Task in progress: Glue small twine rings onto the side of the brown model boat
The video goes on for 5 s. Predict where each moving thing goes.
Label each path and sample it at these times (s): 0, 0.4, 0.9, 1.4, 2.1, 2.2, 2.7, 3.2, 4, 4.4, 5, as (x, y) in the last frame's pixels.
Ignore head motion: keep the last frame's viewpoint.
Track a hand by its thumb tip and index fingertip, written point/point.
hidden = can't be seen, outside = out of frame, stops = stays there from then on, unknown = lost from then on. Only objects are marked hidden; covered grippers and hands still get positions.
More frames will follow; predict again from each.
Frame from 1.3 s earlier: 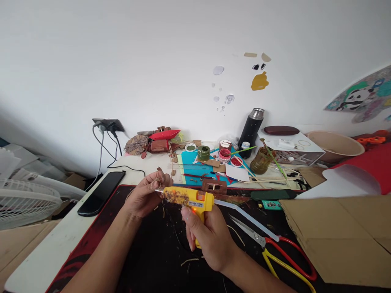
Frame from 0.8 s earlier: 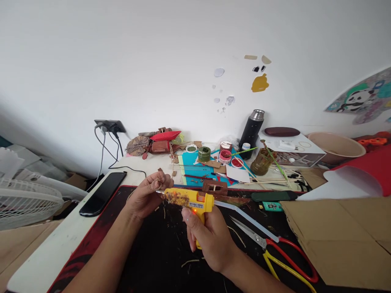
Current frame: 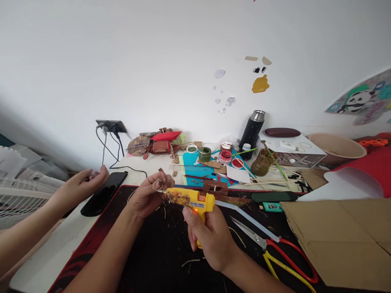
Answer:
right hand: (181, 206)/(189, 234) (182, 206)/(189, 234) (182, 205)/(189, 232) (184, 204)/(189, 232) (184, 205)/(186, 226) (184, 205)/(186, 227) (182, 207)/(186, 228) (183, 206)/(188, 232) (182, 205)/(190, 233) (183, 204)/(191, 232) (188, 202)/(190, 229)

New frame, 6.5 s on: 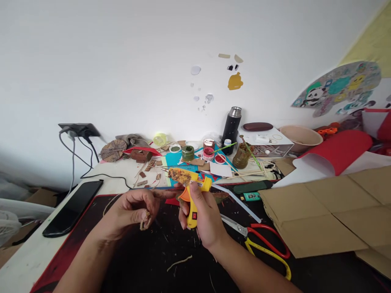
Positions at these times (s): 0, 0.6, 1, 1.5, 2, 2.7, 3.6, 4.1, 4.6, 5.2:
yellow hot glue gun: (191, 181) (193, 180) (195, 181) (203, 177) (185, 191) (176, 202) stops
small twine ring: (145, 222) (148, 231) (149, 244) (149, 253) (128, 194) (134, 201) stops
left hand: (148, 213)/(149, 215) (150, 224)/(150, 225) (153, 236)/(155, 237) (148, 237)/(153, 237) (133, 192)/(135, 192) (137, 199)/(140, 197) stops
right hand: (191, 179)/(180, 200) (196, 177)/(184, 201) (195, 178)/(173, 196) (206, 169)/(186, 189) (180, 191)/(170, 210) (168, 205)/(165, 231) (168, 206)/(168, 236) (169, 204)/(169, 233) stops

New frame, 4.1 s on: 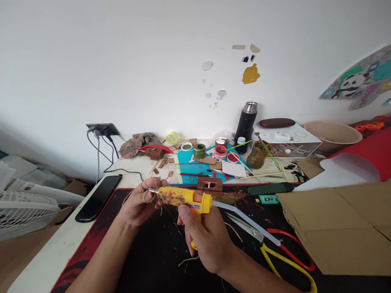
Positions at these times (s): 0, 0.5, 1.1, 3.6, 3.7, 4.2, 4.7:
yellow hot glue gun: (188, 199) (187, 199) (188, 198) (184, 201) (183, 201) (157, 236) (144, 246)
small twine ring: (148, 196) (148, 195) (149, 195) (144, 188) (140, 186) (133, 173) (124, 182)
left hand: (149, 196)/(153, 193) (150, 195)/(153, 193) (151, 194)/(154, 193) (147, 185)/(148, 186) (135, 182)/(134, 182) (130, 170)/(131, 172) (125, 183)/(124, 180)
right hand: (180, 202)/(180, 230) (180, 203)/(182, 231) (180, 202)/(182, 229) (175, 205)/(178, 224) (174, 205)/(180, 227) (141, 264)/(163, 243) (138, 274)/(148, 237)

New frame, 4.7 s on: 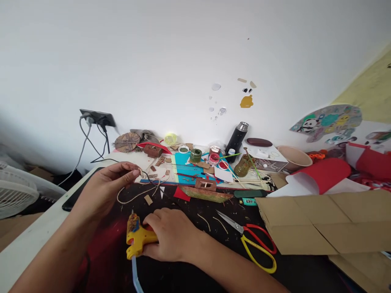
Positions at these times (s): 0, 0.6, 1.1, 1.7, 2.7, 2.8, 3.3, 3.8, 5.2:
small twine ring: (140, 172) (188, 182) (206, 197) (203, 198) stops
left hand: (144, 172)/(137, 171) (190, 180)/(184, 182) (207, 193)/(202, 194) (204, 196)/(199, 195) (203, 192)/(200, 193) (203, 192)/(200, 193) (204, 191)/(200, 192) (203, 191)/(199, 191) (201, 193)/(198, 175)
right hand: (135, 261)/(145, 227) (190, 205)/(192, 210) (213, 206)/(212, 208) (211, 206)/(210, 208) (204, 216)/(204, 216) (204, 215)/(204, 215) (205, 213)/(203, 211) (206, 210)/(203, 198) (205, 210)/(202, 198)

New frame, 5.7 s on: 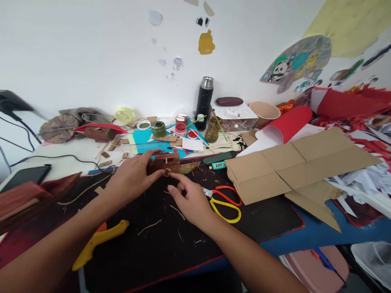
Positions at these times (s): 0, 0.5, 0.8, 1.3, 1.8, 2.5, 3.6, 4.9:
left hand: (163, 168)/(159, 153) (163, 168)/(161, 154) (164, 168)/(161, 155) (163, 170)/(160, 153) (163, 170)/(161, 153) (162, 174)/(152, 163) (162, 174)/(153, 171) (164, 169)/(152, 172)
right hand: (169, 187)/(167, 175) (168, 187)/(167, 175) (169, 187)/(167, 174) (167, 187)/(166, 171) (167, 187)/(165, 170) (168, 186)/(165, 172) (173, 167)/(177, 153) (171, 172)/(174, 157)

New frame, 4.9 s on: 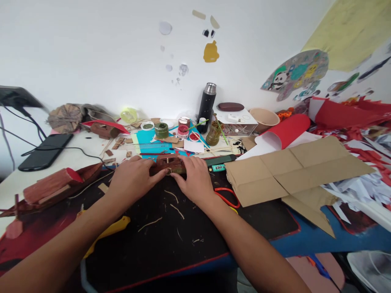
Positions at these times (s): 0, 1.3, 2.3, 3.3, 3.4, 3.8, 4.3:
left hand: (166, 169)/(154, 171) (163, 175)/(154, 171) (166, 168)/(153, 170) (152, 173)/(153, 167) (152, 173)/(153, 167) (151, 173)/(152, 167) (153, 182)/(162, 175)
right hand: (172, 172)/(176, 157) (173, 171)/(177, 158) (174, 171)/(178, 158) (177, 170)/(178, 160) (177, 170)/(178, 160) (186, 165)/(183, 167) (184, 170)/(178, 171)

